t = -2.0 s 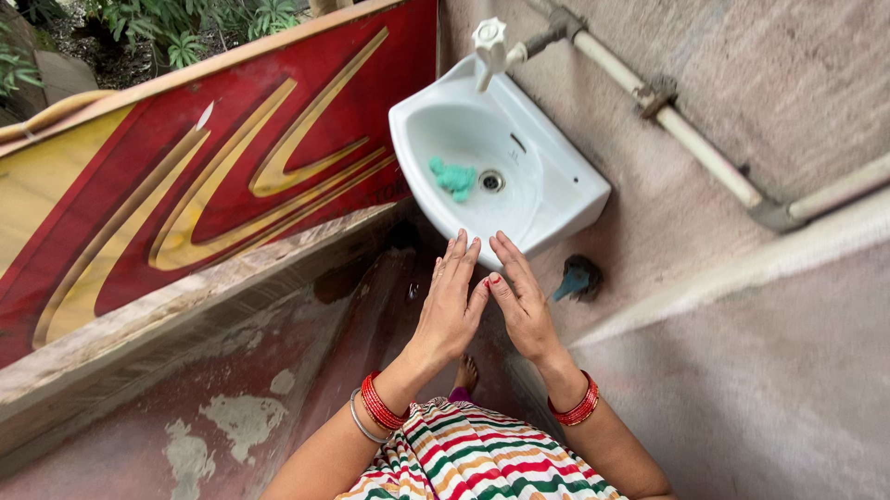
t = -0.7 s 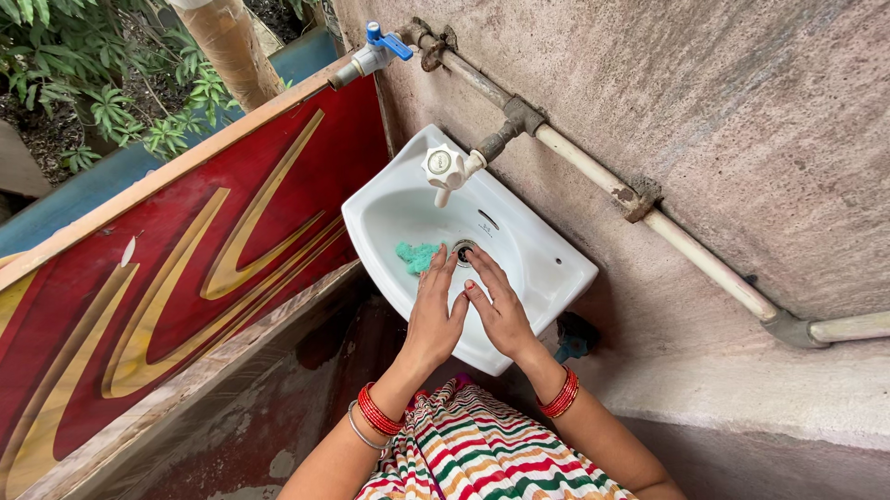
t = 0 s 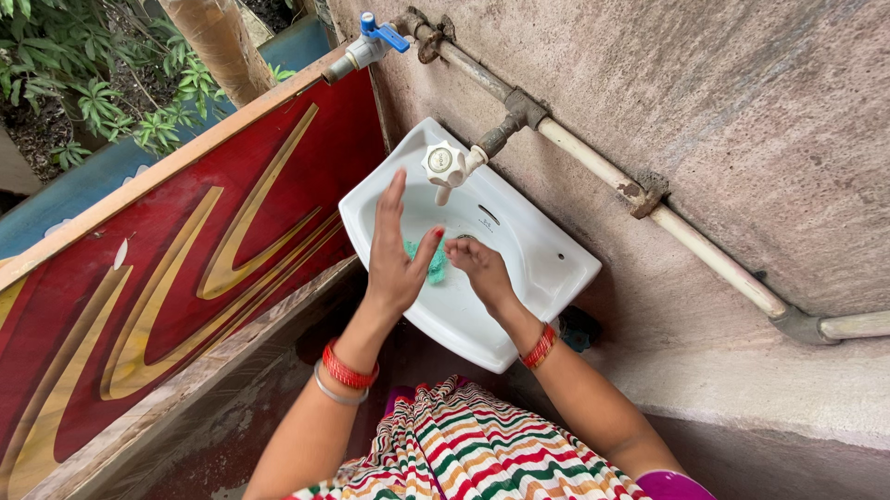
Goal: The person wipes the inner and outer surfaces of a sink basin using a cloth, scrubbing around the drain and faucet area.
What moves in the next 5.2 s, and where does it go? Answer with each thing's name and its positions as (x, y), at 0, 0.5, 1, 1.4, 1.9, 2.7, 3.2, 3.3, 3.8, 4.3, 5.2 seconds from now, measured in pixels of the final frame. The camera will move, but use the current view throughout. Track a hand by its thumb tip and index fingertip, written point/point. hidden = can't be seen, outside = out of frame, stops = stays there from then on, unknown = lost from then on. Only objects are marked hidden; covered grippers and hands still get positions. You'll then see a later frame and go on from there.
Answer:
teal scrubbing cloth: (430, 261) (430, 261) (430, 261) (408, 267) (471, 304) (467, 252) (440, 259) (435, 260) (409, 267) (409, 256) (429, 209)
white star-shaped tap knob: (442, 160) (435, 163) (427, 159) (430, 157) (428, 148) (433, 153) stops
left hand: (439, 229)/(405, 174) (466, 181)/(428, 142) (462, 183)/(426, 146) (444, 185)/(438, 140) (444, 179)/(441, 131) (442, 186)/(440, 138) (446, 194)/(435, 130) (433, 201)/(419, 141) (412, 249)/(413, 217) (401, 241)/(407, 213) (398, 243)/(405, 214)
right hand: (454, 254)/(446, 247) (434, 211)/(422, 212) (418, 190)/(409, 181) (405, 252)/(417, 227) (472, 325)/(466, 302) (420, 247)/(434, 229) (407, 249)/(413, 239) (415, 276)/(415, 253) (403, 285)/(403, 256) (413, 273)/(415, 246) (429, 237)/(424, 228)

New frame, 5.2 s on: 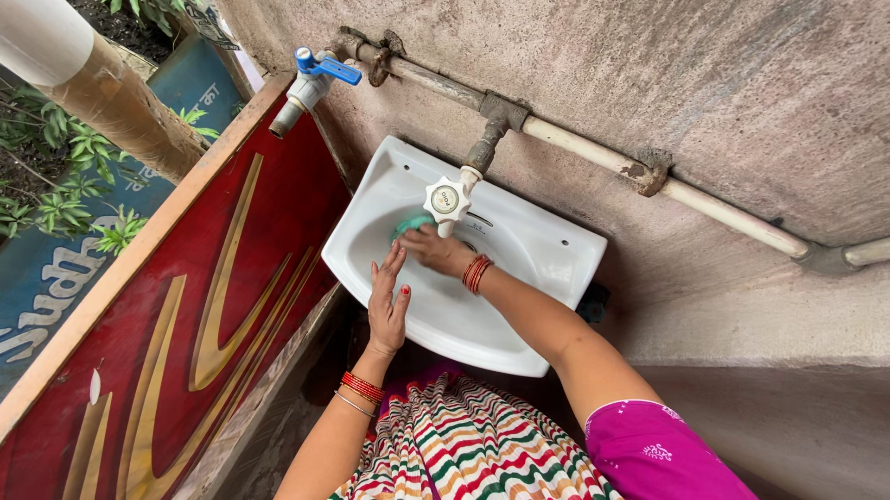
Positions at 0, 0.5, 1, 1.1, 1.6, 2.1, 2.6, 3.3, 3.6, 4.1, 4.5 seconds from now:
teal scrubbing cloth: (414, 226) (442, 227) (502, 253) (470, 224) (428, 300) (473, 290) (461, 253) (462, 302) (441, 301) stops
left hand: (409, 285)/(404, 250) (410, 285)/(406, 251) (409, 283)/(405, 249) (410, 283)/(405, 249) (412, 287)/(406, 252) (411, 285)/(408, 251) (408, 282)/(406, 250) (394, 252)/(372, 211) (452, 222)/(440, 148) (480, 219)/(459, 169) (480, 213)/(455, 171)
right hand: (423, 254)/(414, 246) (451, 250)/(450, 243) (487, 275)/(489, 270) (472, 255)/(471, 247) (445, 311)/(426, 296) (468, 287)/(470, 285) (462, 270)/(456, 243) (467, 309)/(466, 305) (440, 264)/(434, 260) (451, 221)/(440, 210) (433, 226)/(423, 226)

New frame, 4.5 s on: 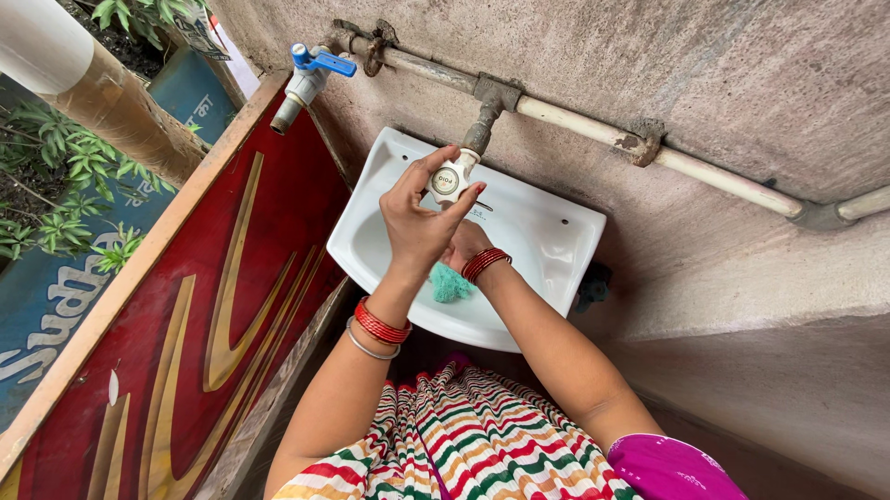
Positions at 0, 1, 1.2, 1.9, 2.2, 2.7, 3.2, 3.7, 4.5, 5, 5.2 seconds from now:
teal scrubbing cloth: (449, 283) (449, 283) (449, 283) (459, 271) (451, 256) (452, 269) stops
left hand: (481, 189)/(456, 149) (403, 207)/(404, 217) (368, 174)/(368, 192) (253, 148)/(260, 150) (269, 216)/(277, 216) (389, 248)/(383, 205) (345, 233)/(334, 207) (279, 238)/(266, 228) (296, 253)/(295, 242) (353, 205)/(344, 188) (317, 201)/(319, 196)
right hand: (434, 213)/(424, 213) (441, 230)/(430, 224) (420, 278)/(415, 272) (462, 262)/(461, 259) (453, 270)/(456, 239) (435, 268)/(433, 248) (475, 215)/(475, 215) (377, 236)/(382, 226) (350, 181)/(341, 166) (386, 222)/(348, 205) (433, 220)/(421, 208)

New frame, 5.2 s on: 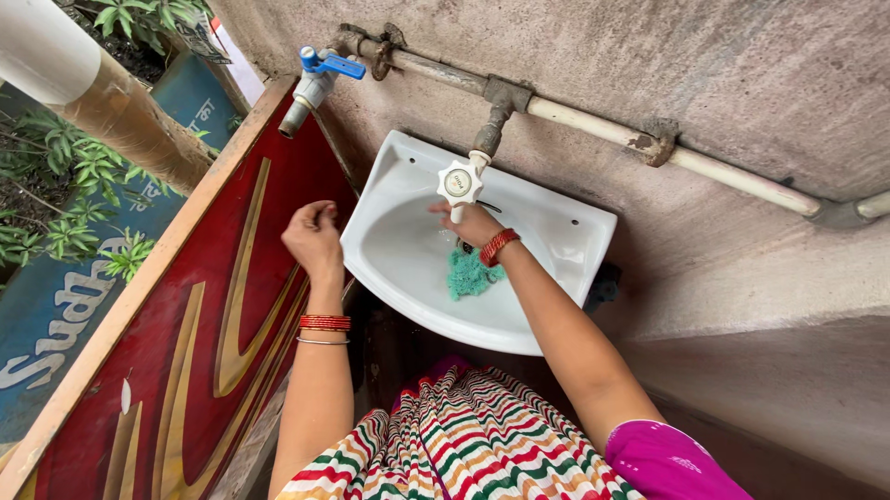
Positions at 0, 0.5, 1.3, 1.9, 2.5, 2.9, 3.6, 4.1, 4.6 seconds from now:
teal scrubbing cloth: (470, 274) (420, 278) (499, 303) (513, 308) (505, 328) (398, 287) (428, 285) (520, 234) (561, 231)
left hand: (327, 208)/(329, 203) (385, 230)/(340, 202) (396, 249)/(373, 226) (387, 253)/(373, 227) (386, 257)/(376, 231) (368, 258)/(377, 236) (381, 251)/(389, 234) (408, 246)/(397, 233) (410, 245)/(398, 232)
right hand: (442, 226)/(429, 214) (425, 300)/(410, 270) (496, 316)/(492, 266) (513, 318)/(500, 290) (504, 339)/(476, 321) (402, 305)/(391, 283) (427, 299)/(424, 276) (512, 263)/(512, 261) (569, 251)/(546, 235)

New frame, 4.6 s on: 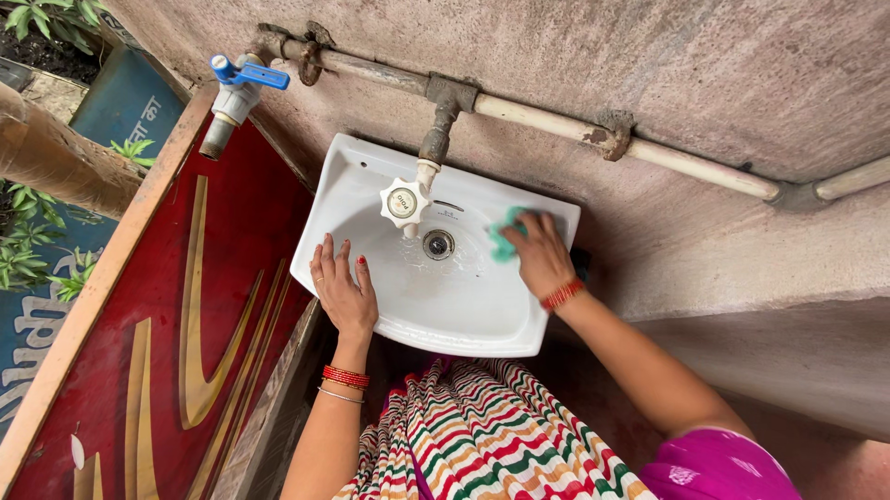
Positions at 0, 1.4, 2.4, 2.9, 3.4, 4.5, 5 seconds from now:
teal scrubbing cloth: (509, 232) (509, 307) (402, 277) (358, 265) (399, 290) (383, 286) (317, 221)
left hand: (360, 257)/(346, 243) (360, 259)/(342, 243) (353, 263)/(312, 243) stops
right hand: (527, 244)/(501, 230) (528, 311)/(503, 306) (358, 256)/(324, 235) (375, 287)/(366, 264) (413, 288)/(402, 271) (389, 285)/(380, 264) (328, 235)/(317, 205)

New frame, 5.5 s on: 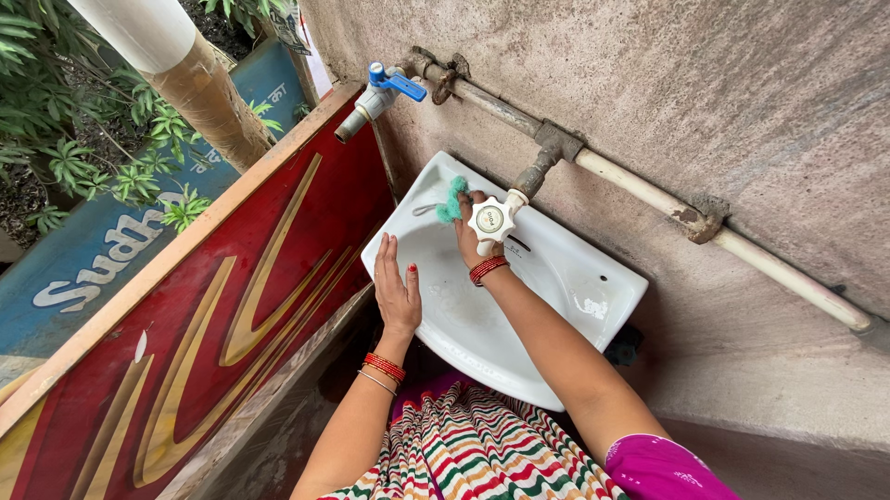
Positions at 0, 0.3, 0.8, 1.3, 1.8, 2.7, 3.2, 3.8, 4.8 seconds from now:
teal scrubbing cloth: (453, 201) (400, 209) (466, 215) (408, 220) (392, 214) (395, 291) (395, 284) (501, 314) (497, 292)
left hand: (414, 261)/(393, 233) (412, 262)/(390, 234) (411, 261)/(389, 233) (411, 261)/(391, 233) (400, 264)/(372, 239) (349, 274)/(357, 250) (360, 267)/(360, 251) (408, 283)/(363, 252) (398, 278)/(363, 254)
right hand: (457, 219)/(461, 193) (405, 221)/(408, 194) (471, 226)/(472, 212) (424, 234)/(412, 210) (403, 230)/(394, 208) (416, 300)/(392, 290) (419, 295)/(390, 286) (502, 317)/(502, 314) (496, 311)/(495, 286)

